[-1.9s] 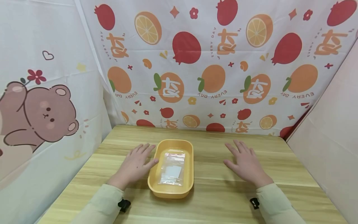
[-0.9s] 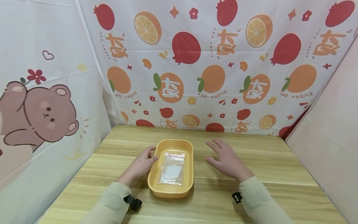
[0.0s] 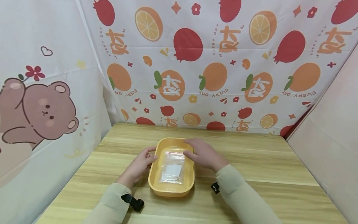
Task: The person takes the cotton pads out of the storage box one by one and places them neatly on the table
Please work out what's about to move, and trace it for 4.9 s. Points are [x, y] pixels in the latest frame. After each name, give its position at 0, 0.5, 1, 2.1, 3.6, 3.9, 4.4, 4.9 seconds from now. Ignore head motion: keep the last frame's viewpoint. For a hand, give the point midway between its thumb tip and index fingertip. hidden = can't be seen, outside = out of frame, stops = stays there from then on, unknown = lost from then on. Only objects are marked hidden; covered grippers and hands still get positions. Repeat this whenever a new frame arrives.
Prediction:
cotton pad in clear plastic bag: [173, 167] [173, 167] [173, 167] [173, 168] [173, 164] [173, 164] [174, 160] [183, 156]
right hand: [174, 148] [162, 151] [160, 153] [167, 159] [162, 152] [164, 148] [169, 147] [178, 142]

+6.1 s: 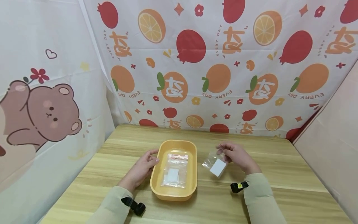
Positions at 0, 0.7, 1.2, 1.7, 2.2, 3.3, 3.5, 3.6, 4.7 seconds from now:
cotton pad in clear plastic bag: [216, 164] [213, 173] [211, 176] [209, 175] stops
right hand: [210, 150] [204, 159] [198, 160] [195, 161] [196, 159] [194, 154] [193, 153] [192, 153] [172, 153]

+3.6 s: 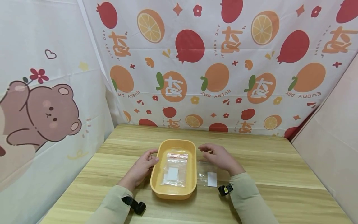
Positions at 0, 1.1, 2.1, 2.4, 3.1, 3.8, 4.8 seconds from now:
right hand: [191, 152] [172, 152] [166, 159] [166, 161] [165, 159] [163, 158] [167, 151]

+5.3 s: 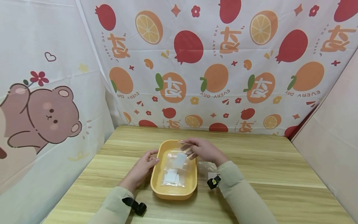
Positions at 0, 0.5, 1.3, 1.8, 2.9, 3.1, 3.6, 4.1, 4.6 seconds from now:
cotton pad in clear plastic bag: [181, 159] [193, 154] [219, 162] [231, 170] [230, 177] [231, 177] [231, 174] stops
right hand: [175, 145] [189, 141] [211, 148] [221, 156] [218, 162] [218, 161] [218, 156] [216, 154] [207, 153]

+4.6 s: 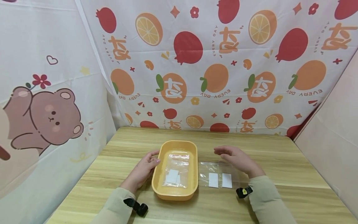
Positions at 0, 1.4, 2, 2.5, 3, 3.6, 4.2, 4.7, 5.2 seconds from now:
right hand: [207, 153] [173, 151] [168, 156] [166, 159] [165, 160] [167, 162] [164, 161] [164, 158] [165, 155]

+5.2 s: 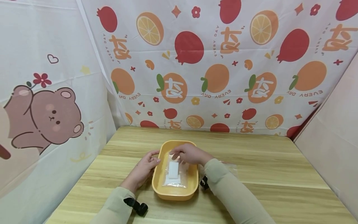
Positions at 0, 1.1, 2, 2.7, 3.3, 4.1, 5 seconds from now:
cotton pad in clear plastic bag: [176, 167] [184, 160] [210, 156] [243, 167] [252, 180] [249, 177] [248, 178]
right hand: [165, 156] [178, 147] [205, 143] [233, 154] [238, 167] [233, 166] [226, 156]

